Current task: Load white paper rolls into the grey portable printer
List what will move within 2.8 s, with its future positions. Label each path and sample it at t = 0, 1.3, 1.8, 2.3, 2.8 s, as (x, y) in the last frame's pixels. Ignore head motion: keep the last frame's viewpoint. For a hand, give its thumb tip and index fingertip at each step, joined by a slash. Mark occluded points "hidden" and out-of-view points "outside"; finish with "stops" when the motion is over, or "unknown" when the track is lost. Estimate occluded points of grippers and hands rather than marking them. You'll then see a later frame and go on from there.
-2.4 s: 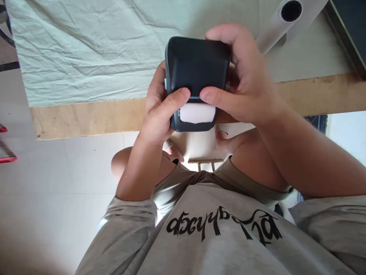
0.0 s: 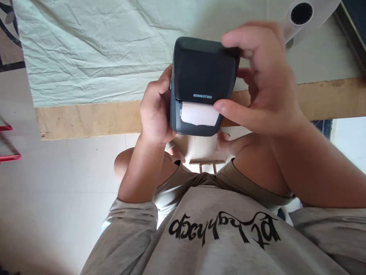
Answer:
white paper roll with narrow core: (200, 114) (317, 34) (249, 63) stops
white paper roll with wide core: (295, 21) (295, 21) (295, 21) (293, 23) (290, 40)
left hand: (167, 64)/(190, 76) (181, 69)/(201, 69) (182, 71)/(201, 68) (182, 68)/(200, 72) (182, 70)/(200, 72)
right hand: (216, 109)/(217, 47) (315, 17)/(282, 36) (235, 86)/(242, 59) (268, 52)/(297, 7) (266, 66)/(277, 34)

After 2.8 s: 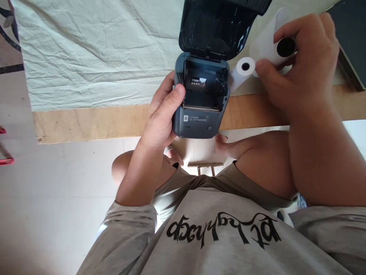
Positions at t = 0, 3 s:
white paper roll with wide core: (277, 52) (203, 124)
left hand: (179, 78)/(196, 80) (193, 112)/(189, 71)
right hand: (258, 74)/(267, 45) (215, 108)/(215, 68)

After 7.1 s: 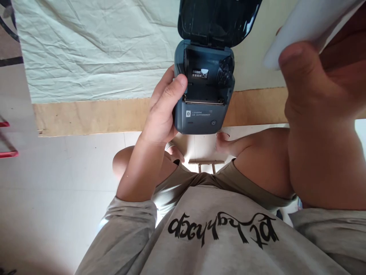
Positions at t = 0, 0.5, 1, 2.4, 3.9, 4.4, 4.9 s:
grey portable printer: (204, 84) (201, 90) (203, 84) (204, 86) (206, 85) (199, 91) (202, 88)
white paper roll with narrow core: (240, 66) (207, 68) (206, 92) (205, 116) (209, 90) (203, 93) (228, 73)
left hand: (184, 71)/(204, 71) (192, 82)/(195, 66) (196, 104)/(188, 53) (178, 71)/(200, 74) (181, 68)/(198, 74) (189, 72)/(193, 82) (186, 70)/(192, 80)

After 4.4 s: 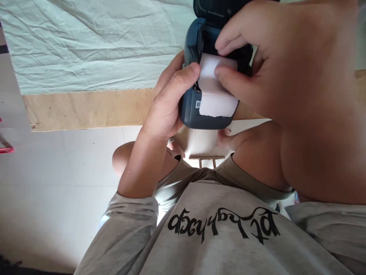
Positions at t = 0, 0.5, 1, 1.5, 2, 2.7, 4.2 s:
grey portable printer: (210, 76) (215, 73) (217, 69) (219, 67) (218, 70) (218, 70) (215, 74)
white paper roll with narrow core: (218, 76) (252, 49) (285, 23) stops
left hand: (200, 53)/(204, 65) (198, 49)/(204, 63) (200, 47)/(206, 59) (200, 48)/(210, 58) (199, 50)/(211, 58) (192, 53)/(210, 58) (183, 51)/(210, 56)

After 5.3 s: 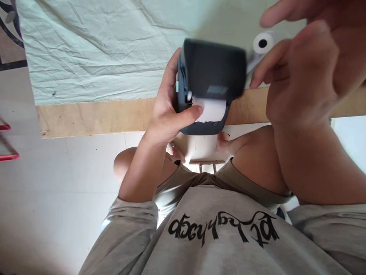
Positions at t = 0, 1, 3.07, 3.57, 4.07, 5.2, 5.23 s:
white paper roll with narrow core: (259, 50) (259, 50) (259, 50) (259, 50) (259, 50) (261, 63) (260, 63)
white paper roll with wide core: (209, 109) (208, 112) hidden hidden hidden (322, 25) (322, 25)
left hand: (196, 108)/(189, 58) (175, 73)/(197, 73) (188, 77)/(202, 76) (192, 73)/(201, 70) (191, 67)/(204, 69) (185, 74)/(201, 70) (185, 74)/(201, 71)
right hand: (298, 29)/(261, 16) (217, 95)/(216, 55) unknown

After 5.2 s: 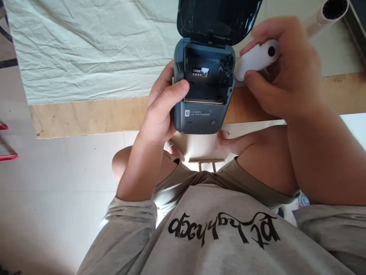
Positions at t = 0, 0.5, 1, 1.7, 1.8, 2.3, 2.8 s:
white paper roll with narrow core: (258, 59) (252, 61) (216, 62) (205, 92) (205, 92) (204, 117) (204, 113)
left hand: (179, 71)/(197, 67) (177, 71)/(197, 64) (178, 73)/(195, 69) (198, 103)/(193, 58) (197, 110)/(189, 47) (196, 83)/(197, 68) (183, 70)/(195, 64)
right hand: (247, 78)/(249, 38) (240, 84)/(240, 46) (222, 78)/(221, 52) unknown

